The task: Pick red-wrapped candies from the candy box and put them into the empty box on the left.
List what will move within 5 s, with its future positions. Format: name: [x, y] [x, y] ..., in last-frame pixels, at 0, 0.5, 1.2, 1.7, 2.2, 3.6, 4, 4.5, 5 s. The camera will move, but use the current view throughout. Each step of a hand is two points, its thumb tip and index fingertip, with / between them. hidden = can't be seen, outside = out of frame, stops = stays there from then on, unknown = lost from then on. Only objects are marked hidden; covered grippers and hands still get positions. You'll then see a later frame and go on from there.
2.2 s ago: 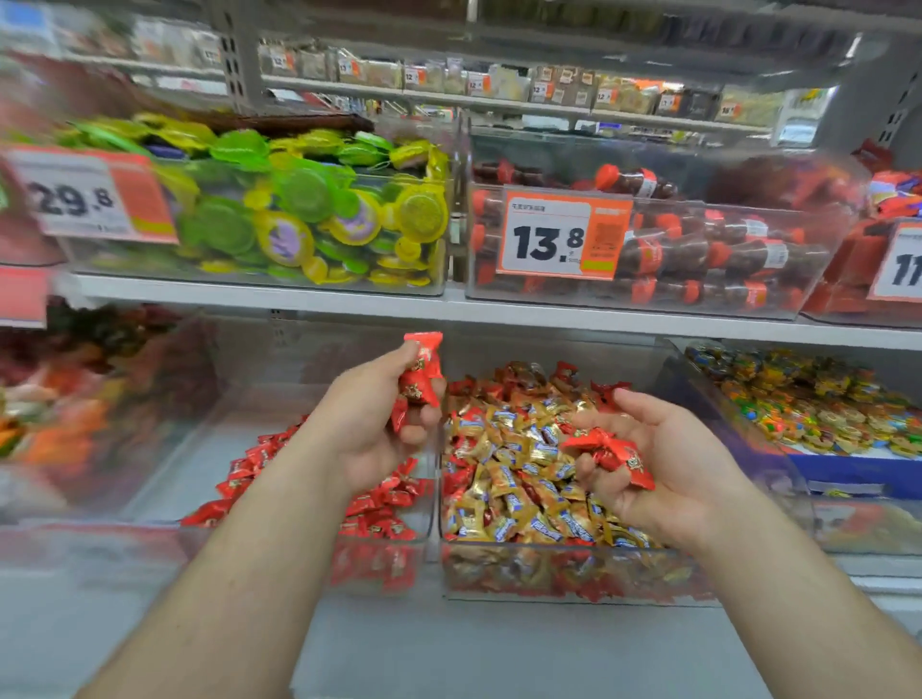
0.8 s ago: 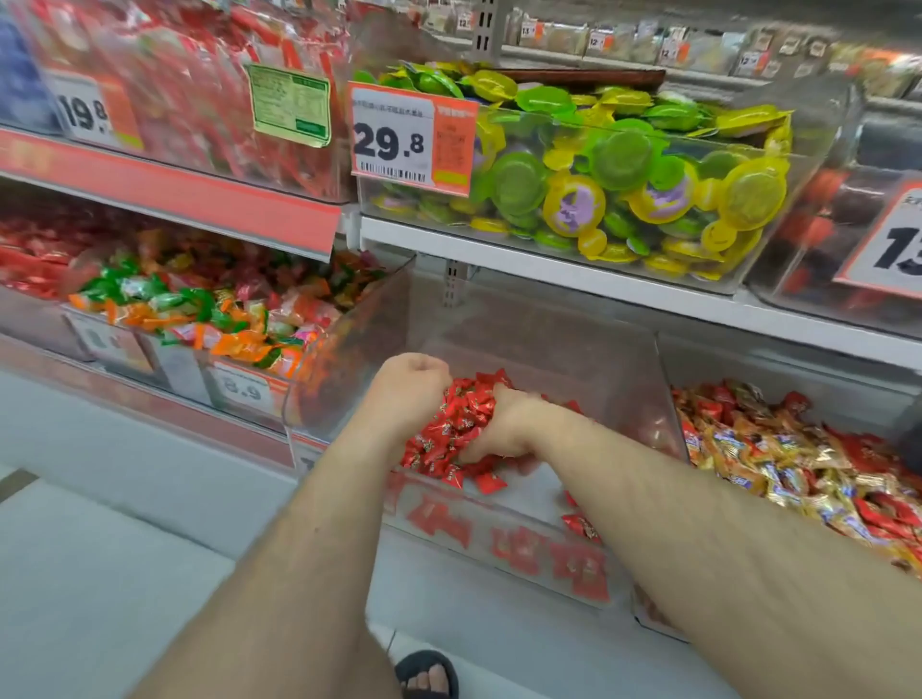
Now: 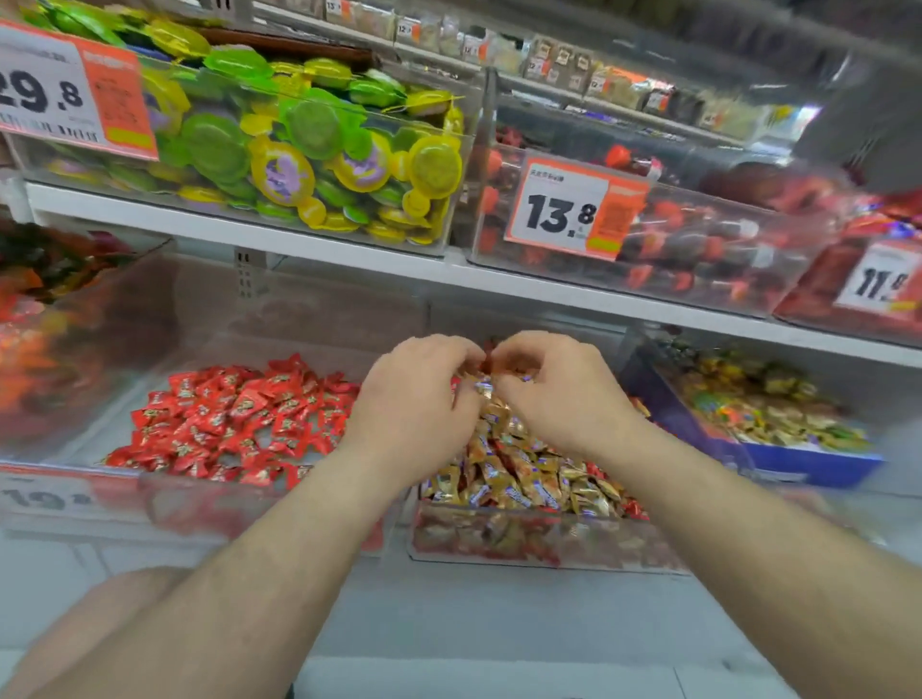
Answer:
bunch of red-wrapped candies: hidden hidden hidden hidden [527, 427] [514, 391] [511, 402] [395, 373] [295, 387]
bunch of red-wrapped candies: hidden hidden hidden hidden hidden hidden [598, 457] [574, 409] [491, 370]
left hand: [468, 382]/[484, 364] [583, 504]/[555, 428] [508, 435]/[523, 391] [565, 441]/[569, 431] [528, 444]/[550, 422] [524, 355]/[547, 377] [526, 381]/[546, 377] [421, 351]/[441, 339] [311, 361]/[326, 359]
right hand: [496, 370]/[481, 366] [587, 442]/[621, 474] [573, 344]/[558, 378] [641, 425]/[636, 436] [586, 504]/[590, 479] [603, 473]/[609, 454] [600, 461]/[583, 450] [567, 389]/[551, 378] [478, 354]/[462, 349]

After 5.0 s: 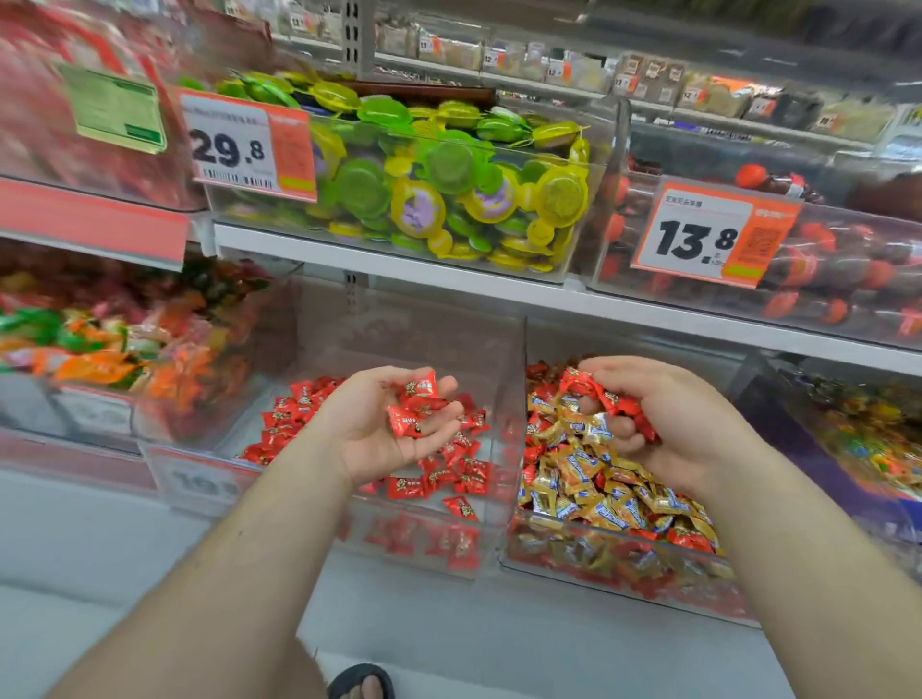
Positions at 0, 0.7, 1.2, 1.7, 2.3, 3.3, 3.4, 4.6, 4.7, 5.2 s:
bunch of red-wrapped candies: hidden hidden hidden hidden [672, 429] [688, 442] [716, 407] [727, 440] [700, 418] [706, 511]
bunch of red-wrapped candies: hidden hidden hidden hidden hidden [807, 475] [788, 509] [819, 474] [819, 471] [801, 480]
left hand: [426, 381]/[441, 380] [375, 372]/[409, 383] [496, 351]/[528, 355] [709, 436]/[725, 438] [693, 437]/[679, 437] [718, 451]/[679, 444] [725, 394]/[685, 420] [731, 423]/[702, 452] [720, 394]/[730, 421] [736, 548]/[684, 501]
right hand: [593, 381]/[575, 375] [469, 342]/[454, 370] [613, 344]/[575, 370] [796, 437]/[779, 446] [750, 538]/[717, 501] [795, 440]/[782, 451] [748, 451]/[769, 480] [795, 441]/[779, 436] [795, 431]/[785, 440] [805, 438]/[765, 448]

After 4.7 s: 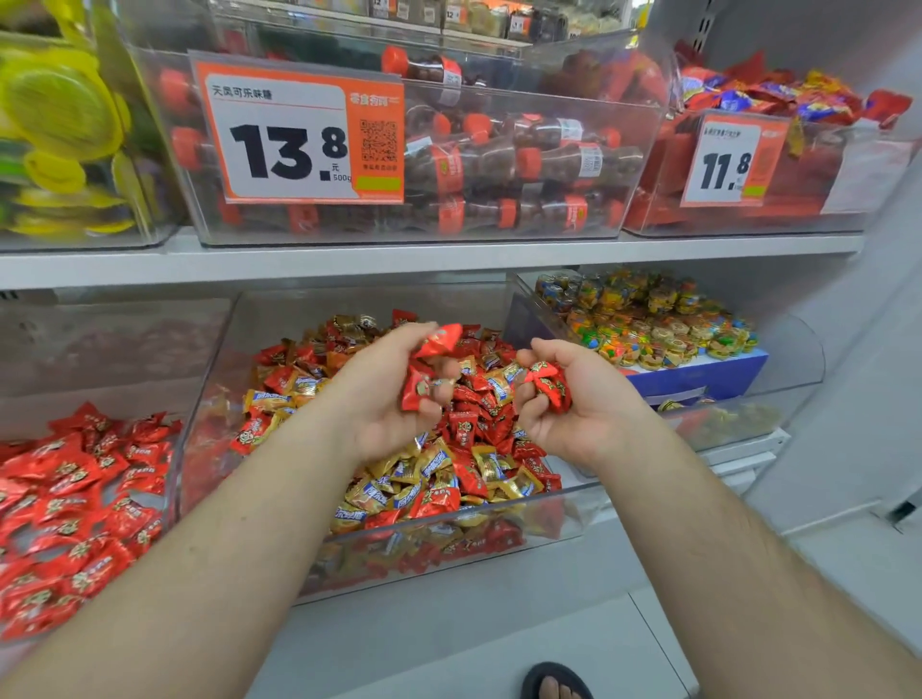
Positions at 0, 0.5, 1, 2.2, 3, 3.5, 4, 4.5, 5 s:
bunch of red-wrapped candies: [428, 363] [466, 456] [348, 341] hidden hidden hidden hidden hidden hidden
bunch of red-wrapped candies: [546, 382] [534, 396] [497, 381] hidden hidden hidden hidden hidden hidden
bunch of red-wrapped candies: hidden hidden hidden hidden hidden hidden [426, 381] [443, 391] [461, 402]
bunch of red-wrapped candies: hidden hidden hidden hidden hidden hidden [531, 397] [517, 419] [504, 438]
left hand: [442, 331]/[455, 358] [493, 485]/[447, 452] [412, 335]/[383, 378] outside [398, 387]/[402, 394] [423, 424]/[431, 400] [423, 379]/[412, 378] [478, 423]/[490, 415] [474, 403]/[459, 413]
right hand: [523, 348]/[513, 360] [528, 353]/[502, 373] [499, 329]/[458, 354] [81, 339]/[101, 399] [498, 331]/[488, 355] [448, 441]/[436, 409] [516, 387]/[504, 371] [519, 425]/[483, 399] [492, 469]/[501, 450]

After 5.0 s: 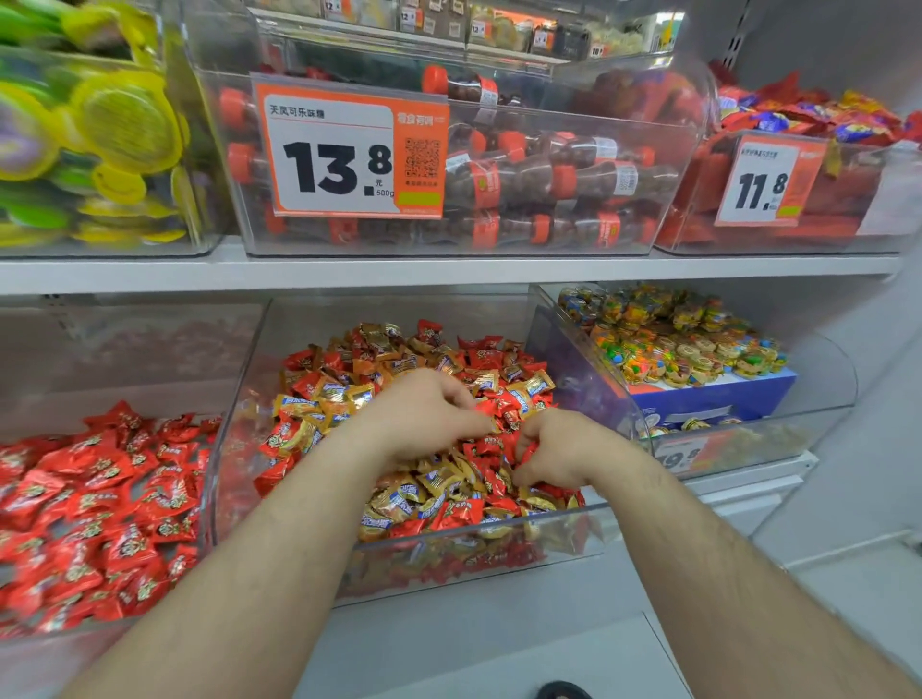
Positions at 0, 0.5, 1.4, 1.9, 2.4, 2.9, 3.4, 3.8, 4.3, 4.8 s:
bunch of red-wrapped candies: [487, 414] [483, 401] [424, 386] [71, 422] hidden hidden hidden hidden hidden hidden
bunch of red-wrapped candies: [526, 451] [546, 388] [535, 413] [300, 436] [149, 449] hidden hidden hidden hidden hidden
bunch of red-wrapped candies: hidden hidden hidden hidden hidden hidden hidden hidden [470, 505] [463, 462]
left hand: [499, 415]/[484, 424] [523, 400]/[507, 413] [430, 342]/[435, 367] [74, 386]/[90, 401] outside [3, 418]/[56, 405] [344, 381]/[350, 363] [480, 414]/[494, 415] [471, 520]/[499, 503] [453, 431]/[481, 425]
right hand: [513, 482]/[522, 463] [529, 375]/[556, 415] [523, 388]/[517, 399] [270, 399]/[227, 452] [84, 371]/[81, 432] [137, 340]/[93, 397] [478, 288]/[421, 326] [529, 396]/[534, 406] [548, 472]/[503, 449] [542, 457]/[516, 434]

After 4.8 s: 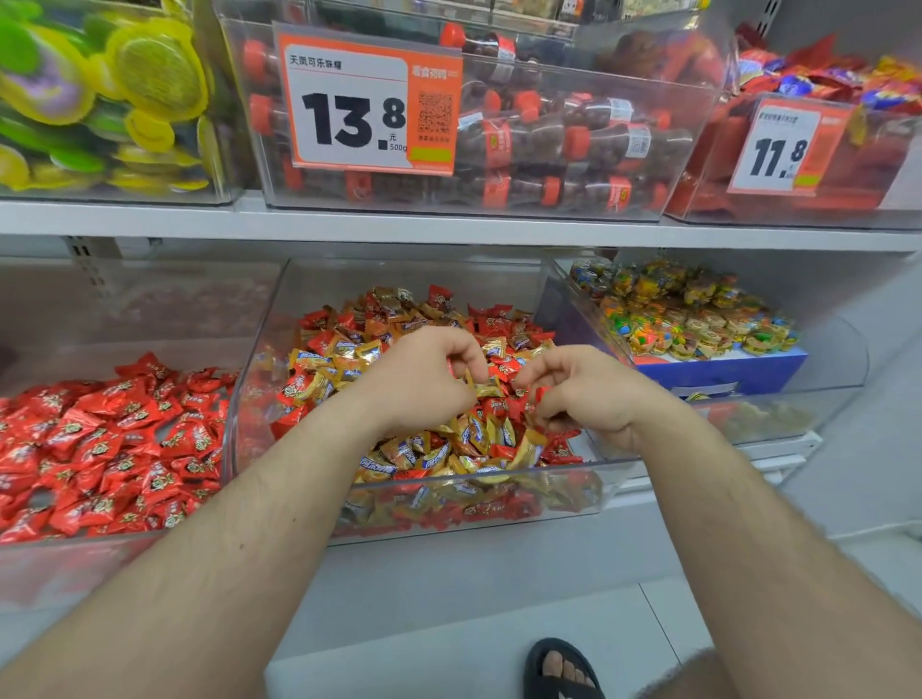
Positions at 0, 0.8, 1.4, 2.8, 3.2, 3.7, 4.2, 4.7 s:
bunch of red-wrapped candies: [467, 417] [459, 351] [491, 401] [242, 359] [3, 408] hidden hidden hidden
bunch of red-wrapped candies: [539, 393] [557, 386] [572, 380] [417, 334] [158, 349] [156, 406] hidden hidden
left hand: [458, 388]/[485, 382] [481, 322]/[485, 333] [528, 352]/[519, 374] [250, 311]/[266, 299] [12, 368]/[21, 367] outside/[48, 358] [156, 301]/[186, 291] [415, 363]/[426, 350]
right hand: [544, 418]/[520, 395] [521, 439]/[532, 436] [546, 386]/[537, 372] [394, 322]/[411, 337] [127, 330]/[111, 356] [92, 328]/[169, 355] [252, 284]/[215, 314] [503, 296]/[507, 322]

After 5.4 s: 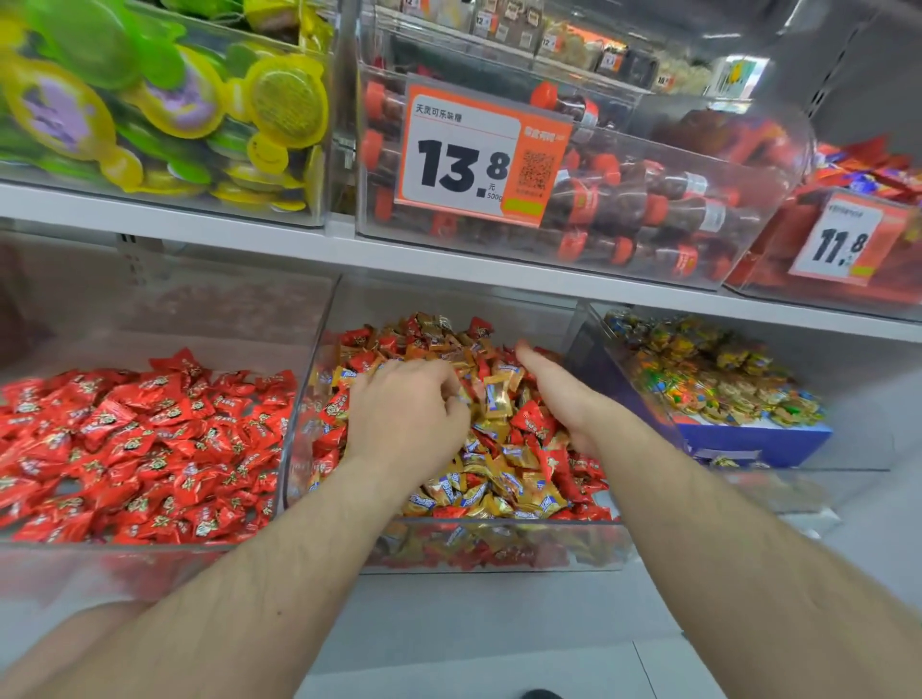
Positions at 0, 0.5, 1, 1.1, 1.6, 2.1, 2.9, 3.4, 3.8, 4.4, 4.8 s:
bunch of red-wrapped candies: hidden hidden hidden hidden hidden hidden [451, 378] [470, 377] [484, 376] [305, 386] [178, 365]
bunch of red-wrapped candies: hidden hidden hidden hidden [562, 454] [578, 437] [606, 407] [572, 425] [547, 438] [546, 415] [354, 364]
left hand: [453, 389]/[460, 389] [451, 383]/[462, 381] [489, 455]/[528, 435] [484, 451]/[520, 429] [428, 390]/[457, 366] [474, 490]/[478, 458] [466, 340]/[485, 361] [535, 449]/[505, 425] [495, 355]/[476, 384] [331, 351]/[351, 350] [175, 329]/[221, 332]
right hand: [510, 340]/[494, 377] [527, 430]/[501, 446] [604, 453]/[569, 441] [594, 472]/[565, 462] [561, 475]/[550, 466] [573, 433]/[567, 436] [563, 403]/[579, 420] [573, 455]/[531, 398] [536, 447]/[528, 444] [529, 417]/[523, 413] [313, 344]/[283, 329]

